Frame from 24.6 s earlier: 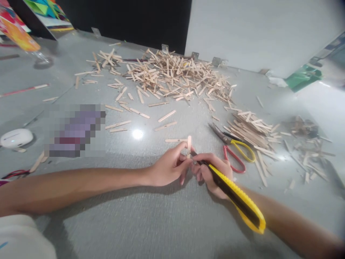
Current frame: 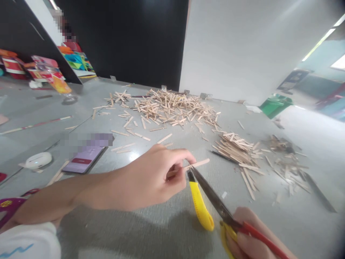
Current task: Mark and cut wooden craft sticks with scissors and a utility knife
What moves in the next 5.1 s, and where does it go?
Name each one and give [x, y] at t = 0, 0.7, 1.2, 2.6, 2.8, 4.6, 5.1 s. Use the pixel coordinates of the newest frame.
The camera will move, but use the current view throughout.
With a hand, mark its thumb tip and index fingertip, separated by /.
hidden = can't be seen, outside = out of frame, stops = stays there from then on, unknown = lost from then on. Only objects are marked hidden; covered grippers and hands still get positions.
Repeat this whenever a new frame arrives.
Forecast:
wooden craft stick: [194, 165] [195, 165] [198, 161] [199, 163] [199, 163] [191, 148] [193, 167]
left hand: [179, 176]/[195, 173] [189, 171]/[183, 185] [189, 166]/[194, 174] [191, 169]/[199, 176] [189, 168]/[194, 180] [185, 143]/[190, 153] [196, 166]/[191, 166]
right hand: [240, 249]/[234, 240] [258, 251]/[248, 250] unknown

